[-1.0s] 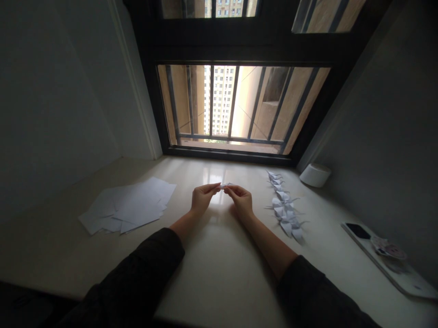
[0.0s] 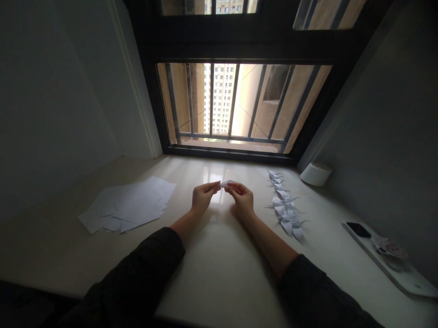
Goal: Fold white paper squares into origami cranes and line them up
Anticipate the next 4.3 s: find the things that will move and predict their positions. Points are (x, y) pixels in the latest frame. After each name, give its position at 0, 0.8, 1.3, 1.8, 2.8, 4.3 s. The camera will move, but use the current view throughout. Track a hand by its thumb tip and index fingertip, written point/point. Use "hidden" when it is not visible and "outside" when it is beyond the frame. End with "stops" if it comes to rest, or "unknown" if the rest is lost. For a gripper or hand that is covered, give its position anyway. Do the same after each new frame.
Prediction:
partly folded white paper crane: (224, 184) (224, 183) (224, 184) (224, 184) (231, 184) (233, 187)
left hand: (220, 187)/(219, 182) (220, 186)/(219, 181) (222, 188)/(220, 180) (223, 188)/(220, 182) (225, 192)/(224, 184) (224, 192)/(224, 197)
right hand: (227, 188)/(229, 185) (227, 188)/(229, 184) (228, 187)/(230, 185) (227, 187)/(229, 185) (234, 185)/(239, 187) (229, 187)/(239, 180)

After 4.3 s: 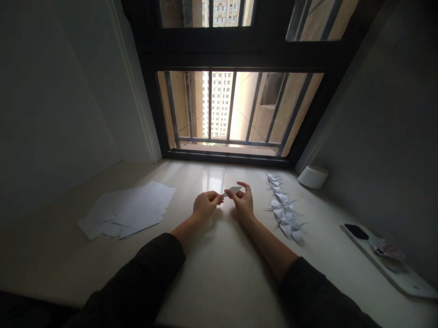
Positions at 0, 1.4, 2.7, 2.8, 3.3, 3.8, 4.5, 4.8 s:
partly folded white paper crane: (233, 190) (220, 191) (216, 190) (218, 190) stops
left hand: (223, 196)/(224, 201) (225, 197)/(223, 191) (221, 193)/(221, 191) (221, 193)/(222, 191) (222, 194)/(222, 193) (222, 193)/(221, 193) (221, 192)/(216, 188) (221, 192)/(219, 186)
right hand: (228, 190)/(238, 184) (226, 193)/(224, 187) (220, 197)/(219, 188) (221, 196)/(220, 188) stops

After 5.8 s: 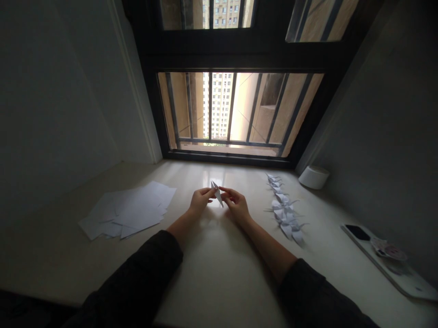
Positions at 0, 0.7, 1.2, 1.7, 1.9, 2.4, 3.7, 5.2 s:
right hand: (222, 196)/(220, 188) (219, 200)/(218, 194) (219, 199)/(219, 195) (219, 199)/(221, 196) (219, 199)/(221, 195) (221, 200)/(219, 197) (219, 199)/(218, 196) (224, 193)/(225, 192)

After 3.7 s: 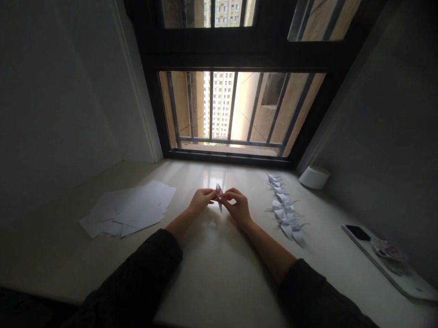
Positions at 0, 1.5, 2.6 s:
left hand: (220, 190)/(220, 197) (220, 192)/(222, 194) (217, 186)/(218, 188)

